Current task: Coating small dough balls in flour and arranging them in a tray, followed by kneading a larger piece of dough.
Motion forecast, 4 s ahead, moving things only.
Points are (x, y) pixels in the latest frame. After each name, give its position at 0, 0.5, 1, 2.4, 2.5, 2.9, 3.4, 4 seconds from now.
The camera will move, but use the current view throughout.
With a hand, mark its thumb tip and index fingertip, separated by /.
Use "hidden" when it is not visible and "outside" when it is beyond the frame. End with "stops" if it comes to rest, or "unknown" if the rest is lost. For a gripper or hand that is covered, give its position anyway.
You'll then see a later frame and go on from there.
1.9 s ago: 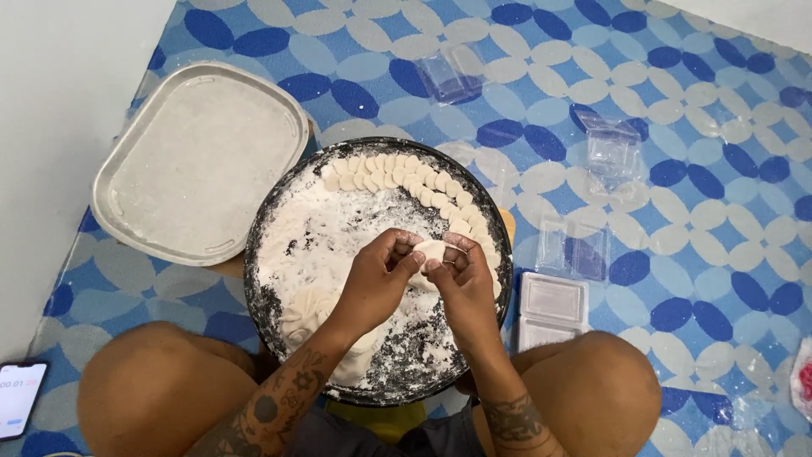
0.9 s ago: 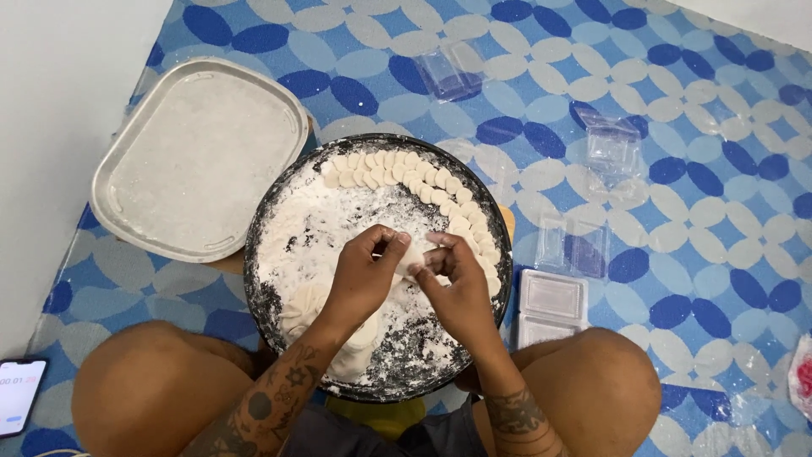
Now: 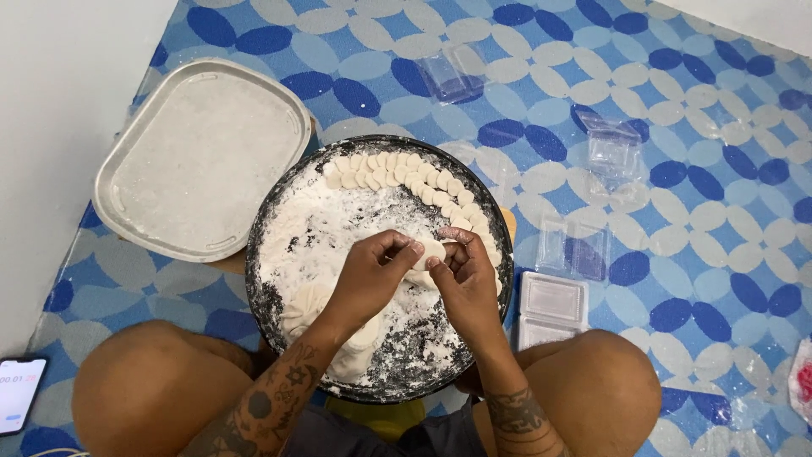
small flattened dough piece: (430, 251) (430, 240) (430, 245) (427, 249) (427, 249) (430, 257) (431, 268) (433, 251)
left hand: (416, 251)/(418, 260) (420, 245)/(419, 255) (425, 254)/(418, 259) (423, 253)/(417, 255) (425, 251)/(418, 253) (420, 262)/(413, 250) (422, 285)/(417, 248) (411, 265)/(425, 246)
right hand: (434, 259)/(444, 229) (443, 249)/(450, 228) (443, 245)/(446, 231) (437, 256)/(434, 236) (438, 255)/(433, 239) (439, 259)/(433, 250) (439, 262)/(443, 260) (440, 257)/(444, 249)

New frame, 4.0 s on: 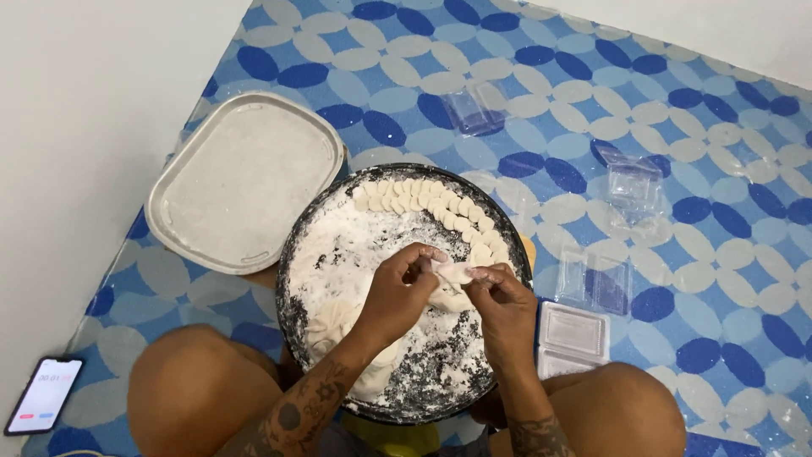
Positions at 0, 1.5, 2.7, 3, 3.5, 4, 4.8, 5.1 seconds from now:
small flattened dough piece: (454, 273) (463, 273) (459, 279) (451, 272) (461, 279) (452, 286) (462, 264) (444, 258)
left hand: (434, 285)/(446, 269) (455, 269)/(443, 264) (444, 274)/(443, 270) (437, 262)/(443, 266) (448, 280)/(447, 287) (447, 272)/(449, 277) (449, 265)/(448, 268) (448, 269)/(443, 253)
right hand: (461, 279)/(465, 272) (454, 278)/(458, 274) (474, 274)/(470, 254) (452, 285)/(458, 264) (468, 285)/(461, 261) (447, 301)/(458, 265) (456, 278)/(465, 250) (459, 259)/(455, 254)

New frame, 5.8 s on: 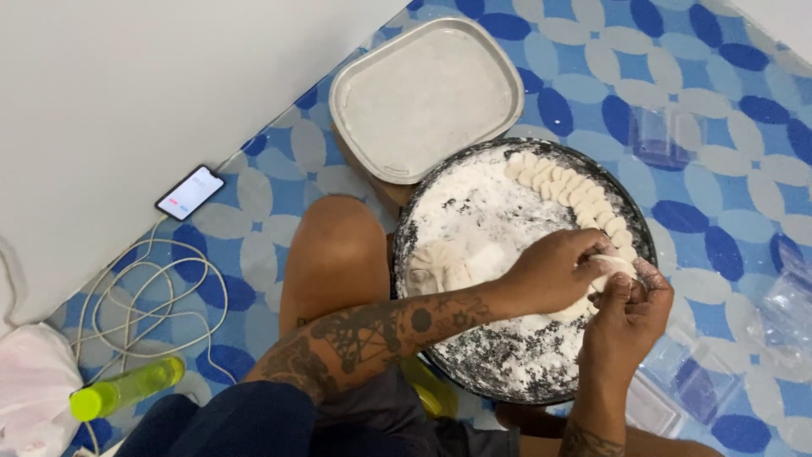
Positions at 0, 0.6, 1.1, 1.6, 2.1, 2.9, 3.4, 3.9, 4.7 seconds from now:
small flattened dough piece: (614, 267) (607, 282) (605, 285) (600, 285) (591, 278) (602, 283) (597, 281) (597, 275) (601, 257)
left hand: (607, 265)/(605, 261) (605, 279)/(602, 273) (613, 277)/(599, 281) (587, 289)/(597, 267) (579, 280)/(574, 277) (589, 286)/(579, 281) (584, 278)/(584, 271) (588, 267)/(582, 273) (599, 255)/(592, 239)
right hand: (627, 275)/(638, 268) (632, 287)/(633, 262) (591, 288)/(630, 273) (609, 291)/(605, 278) (599, 293)/(603, 273) (593, 283)/(607, 259) (595, 294)/(604, 276) (595, 282)/(581, 293) (606, 264)/(607, 259)

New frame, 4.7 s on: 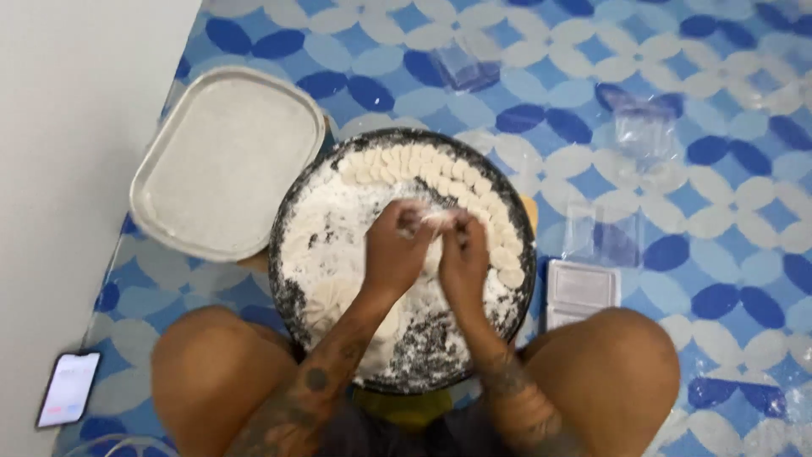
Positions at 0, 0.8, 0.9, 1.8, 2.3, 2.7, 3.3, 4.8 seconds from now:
small flattened dough piece: (439, 220) (450, 218) (441, 217) (447, 233) (449, 234) (446, 243) (448, 241) (433, 234)
left hand: (432, 221)/(423, 208) (455, 222)/(449, 221) (444, 220)/(442, 219) (444, 233)/(444, 238) (447, 235)/(449, 245) (444, 247)/(451, 252) (449, 246)/(448, 250) (425, 234)/(426, 227)
right hand: (446, 223)/(446, 217) (460, 217)/(454, 200) (448, 219)/(440, 203) (452, 233)/(444, 222) (458, 234)/(448, 227) (453, 240)/(443, 229) (457, 244)/(449, 239) (440, 239)/(442, 226)

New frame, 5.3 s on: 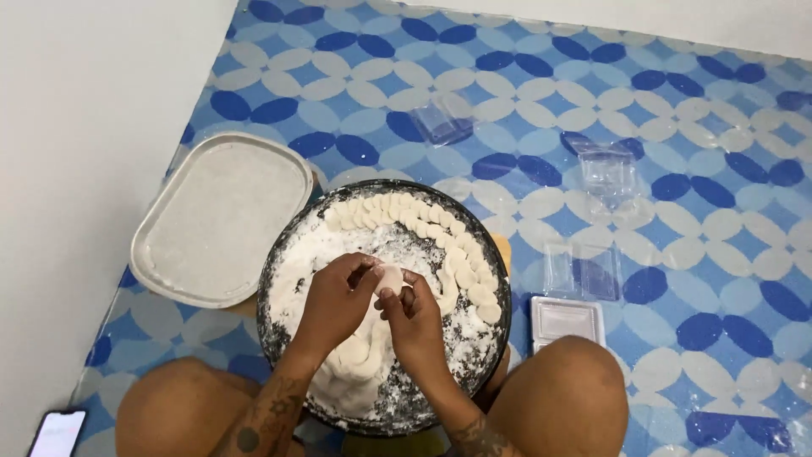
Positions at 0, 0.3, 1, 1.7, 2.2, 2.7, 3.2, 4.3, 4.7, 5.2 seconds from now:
small flattened dough piece: (390, 279) (384, 277) (398, 263) (424, 277) (443, 281) (443, 264) (432, 283) (412, 278) (424, 274) (426, 263)
left hand: (376, 270)/(382, 278) (375, 269)/(382, 279) (393, 270)/(389, 259) (417, 282)/(416, 274) (436, 300)/(437, 275) (435, 264)/(433, 254) (428, 280)/(433, 267) (416, 283)/(410, 270) (423, 283)/(419, 268) (413, 262)/(414, 252)
right hand: (385, 290)/(384, 282) (388, 281)/(382, 281) (409, 272)/(404, 257) (461, 292)/(458, 270) (453, 284)/(463, 267) (447, 269)/(450, 258) (443, 278)/(449, 266) (414, 281)/(419, 262) (427, 273)/(426, 266) (437, 273)/(432, 263)

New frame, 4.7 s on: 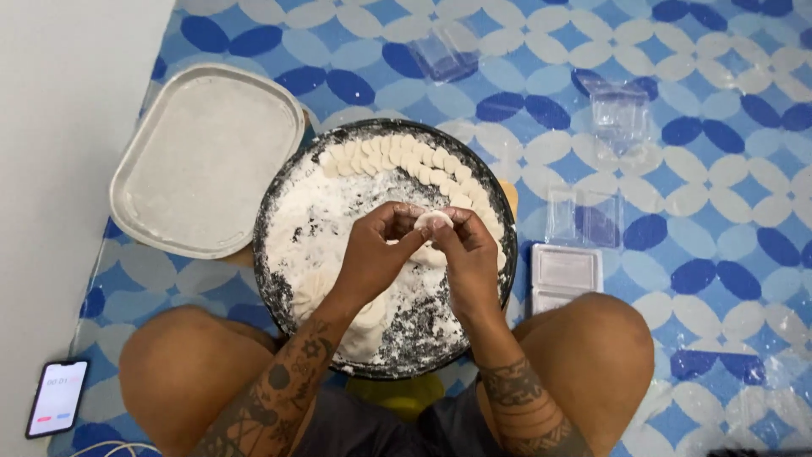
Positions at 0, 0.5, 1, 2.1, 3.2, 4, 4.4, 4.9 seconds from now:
small flattened dough piece: (434, 222) (435, 210) (442, 221) (423, 238) (488, 245) (486, 244) (494, 270) (494, 270)
long rope of dough: (430, 256) (430, 256) (430, 256) hidden (428, 256) (429, 256) (419, 254) (416, 240)
left hand: (432, 231)/(427, 216) (420, 209)/(421, 199) (437, 231)/(431, 209) (429, 254)/(421, 228) (399, 268)/(393, 251) (391, 276)/(386, 258) (390, 275)/(384, 256) (409, 249)/(388, 225)
right hand: (436, 221)/(434, 213) (444, 221)/(439, 211) (446, 220)/(447, 218) (431, 242)/(436, 225) (495, 261)/(497, 249) (489, 262)/(496, 258) (442, 247)/(466, 235) (426, 253)/(431, 235)

